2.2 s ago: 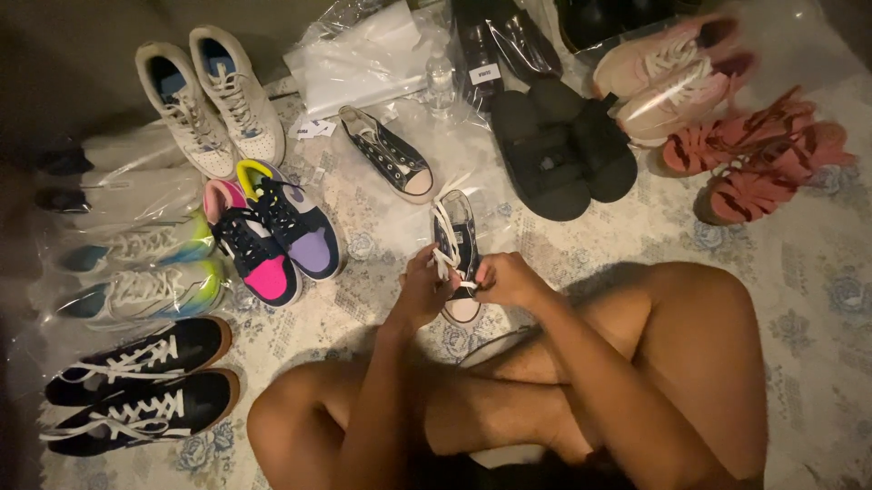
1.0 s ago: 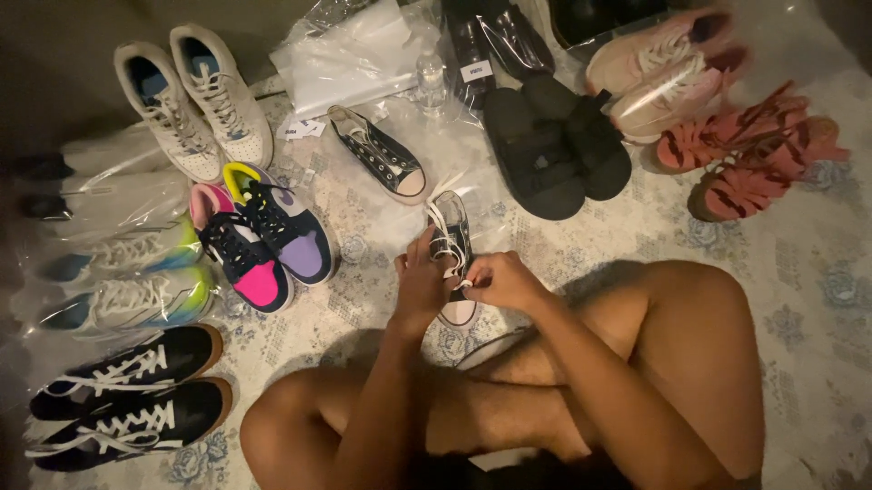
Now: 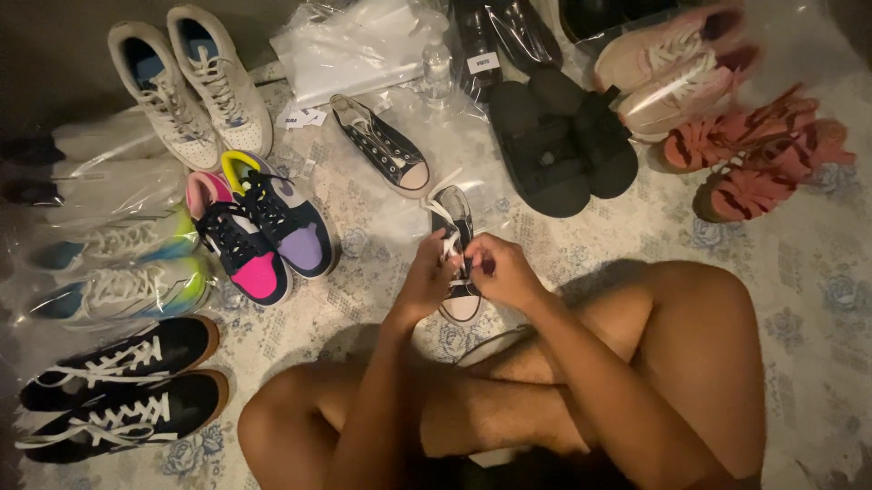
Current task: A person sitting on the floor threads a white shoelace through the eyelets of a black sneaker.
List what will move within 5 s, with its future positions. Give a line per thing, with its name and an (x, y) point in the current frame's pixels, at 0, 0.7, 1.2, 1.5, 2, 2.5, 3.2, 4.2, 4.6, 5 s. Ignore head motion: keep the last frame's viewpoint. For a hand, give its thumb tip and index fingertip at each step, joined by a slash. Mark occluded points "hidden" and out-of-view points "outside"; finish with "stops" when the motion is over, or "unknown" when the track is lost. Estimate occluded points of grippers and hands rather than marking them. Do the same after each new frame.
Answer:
white shoelace: (451, 246) (446, 247) (452, 238) (449, 218) (456, 210) (448, 195) (428, 162) (428, 136) (444, 139) (460, 122)
left hand: (460, 261)/(455, 254) (423, 236)/(420, 242) (441, 265)/(438, 240) (439, 257)/(431, 255) (422, 211)/(430, 218) (415, 129)/(406, 107) outside outside outside outside
right hand: (475, 273)/(469, 257) (460, 244)/(458, 245) (458, 203)/(454, 206) (445, 110)/(439, 123) (445, 87)/(440, 105) (433, 85)/(428, 97) (421, 46)/(405, 49) outside outside outside

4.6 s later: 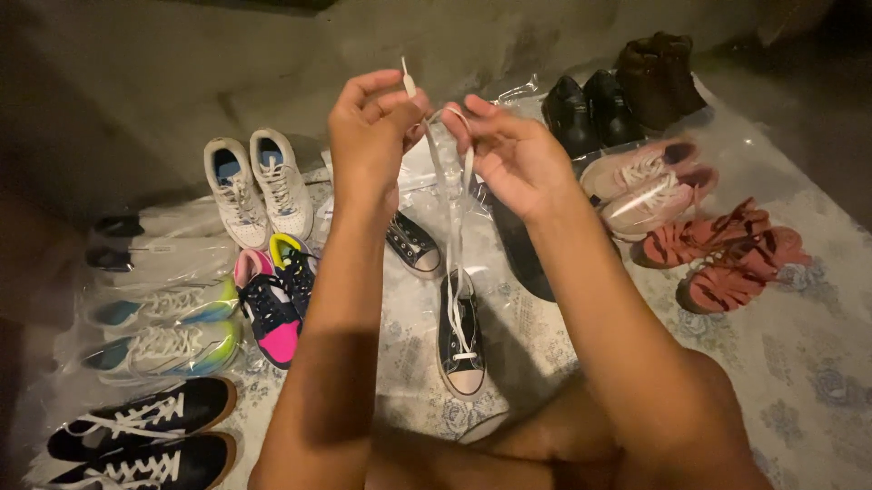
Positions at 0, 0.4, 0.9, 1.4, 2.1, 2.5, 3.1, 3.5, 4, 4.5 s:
white shoelace: (452, 231) (463, 220) (461, 205) (460, 203) (461, 208) (466, 209) (463, 226) (471, 222) (468, 221) (456, 214)
left hand: (415, 105)/(397, 79) (424, 73)/(426, 69) (434, 37)/(434, 31) (446, 42)/(444, 35) (451, 35)/(452, 29) (451, 34)/(458, 34) (437, 59)/(439, 50) (441, 42)/(444, 43) stops
right hand: (481, 128)/(476, 103) (490, 94)/(492, 63) (470, 57)/(464, 35) (454, 69)/(448, 60) (449, 70)/(433, 60) (456, 56)/(433, 53) (436, 90)/(420, 85) (452, 70)/(432, 69) (440, 78)/(425, 70) (436, 79)/(431, 81)

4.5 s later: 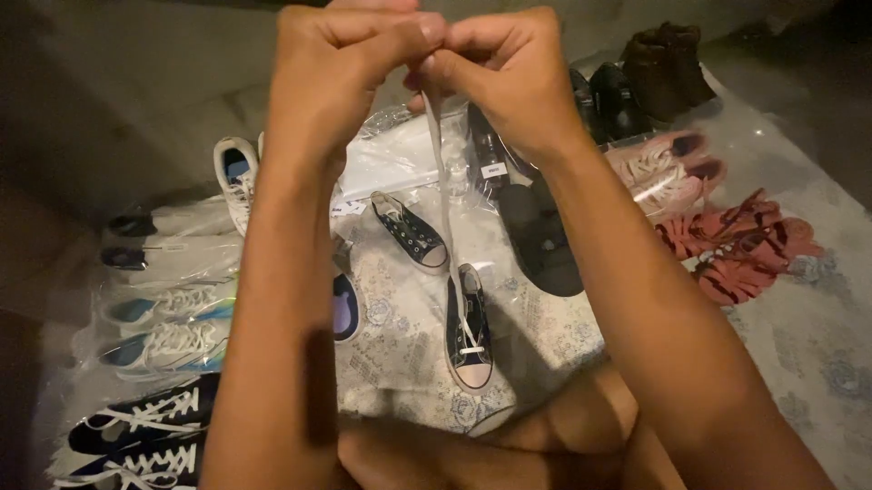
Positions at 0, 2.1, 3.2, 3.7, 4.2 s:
black canvas sneaker with white toe cap: (469, 328) (459, 329) (461, 323) (461, 319) (455, 315)
white shoelace: (446, 204) hidden (526, 206) (483, 216) (437, 225)
left hand: (426, 35)/(429, 25) (479, 354)/(460, 314) (473, 362)/(464, 341) (486, 362)/(472, 350) (467, 338)/(478, 339)

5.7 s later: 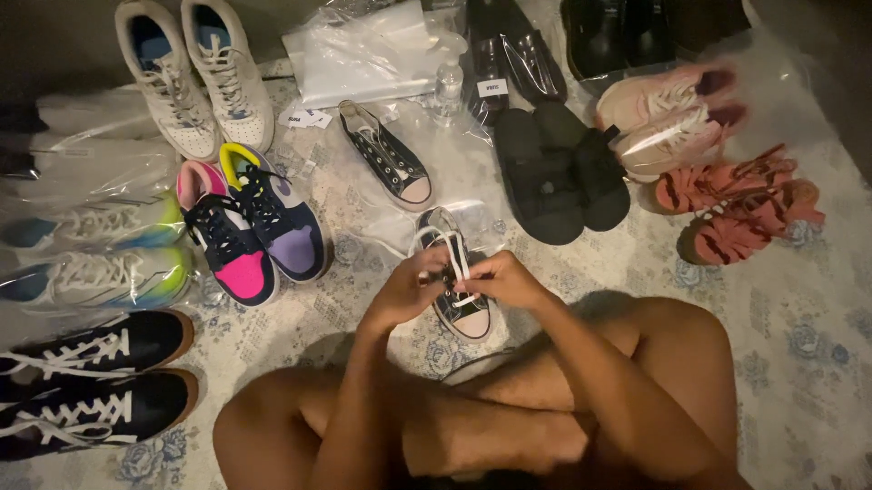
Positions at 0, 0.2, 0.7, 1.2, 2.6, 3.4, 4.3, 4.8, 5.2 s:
white shoelace: (455, 259) (451, 261) (452, 267) (457, 269) (547, 229) (456, 287) (467, 299) (475, 296) (479, 292)
left hand: (446, 286)/(450, 256) (451, 302)/(458, 286) (465, 302)/(458, 297) (448, 263)/(456, 264) (331, 18)/(385, 57) (439, 287)/(435, 271) (475, 306)/(456, 290) (458, 300)/(441, 300) (435, 297)/(434, 314)
right hand: (462, 288)/(460, 285) (467, 289)/(461, 285) (465, 283)/(462, 282) (470, 258)/(468, 270) outside (474, 301)/(464, 282) (473, 293)/(487, 286) (492, 270)/(505, 276) (510, 253)/(524, 276)

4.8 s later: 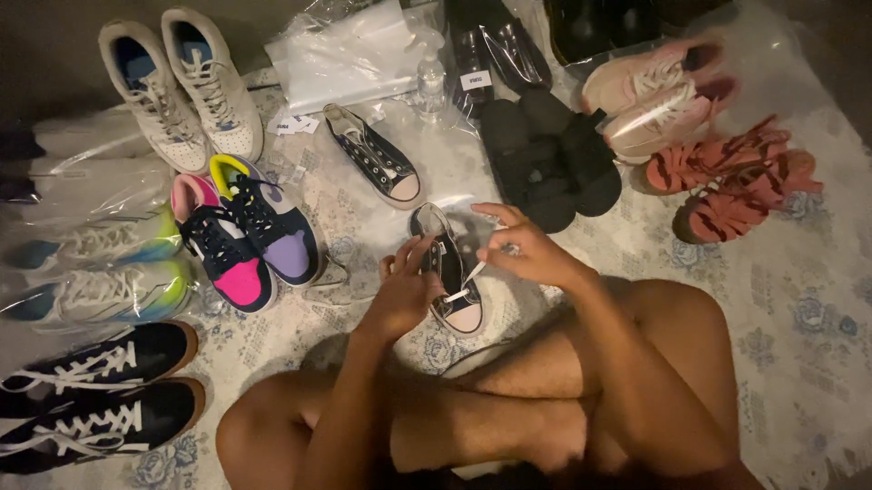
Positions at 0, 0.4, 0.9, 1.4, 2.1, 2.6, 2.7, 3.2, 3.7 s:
white shoelace: (465, 284) (466, 280) (447, 273) (447, 277) (456, 288) (457, 289) (459, 288) (466, 276) (471, 274)
left hand: (448, 289)/(433, 291) (424, 288)/(424, 305) (303, 281)/(325, 314) (296, 235)/(316, 233) (443, 285)/(444, 279) (437, 284)/(418, 284) (438, 281)/(420, 286) (435, 320)/(437, 326) (441, 286)/(450, 301)
right hand: (478, 258)/(493, 263) (492, 239)/(508, 262) (588, 202)/(583, 242) (551, 170)/(553, 163) (469, 282)/(465, 282) (473, 279)/(487, 279) (477, 276)/(489, 278) (488, 239)/(500, 258) (495, 235)/(511, 254)

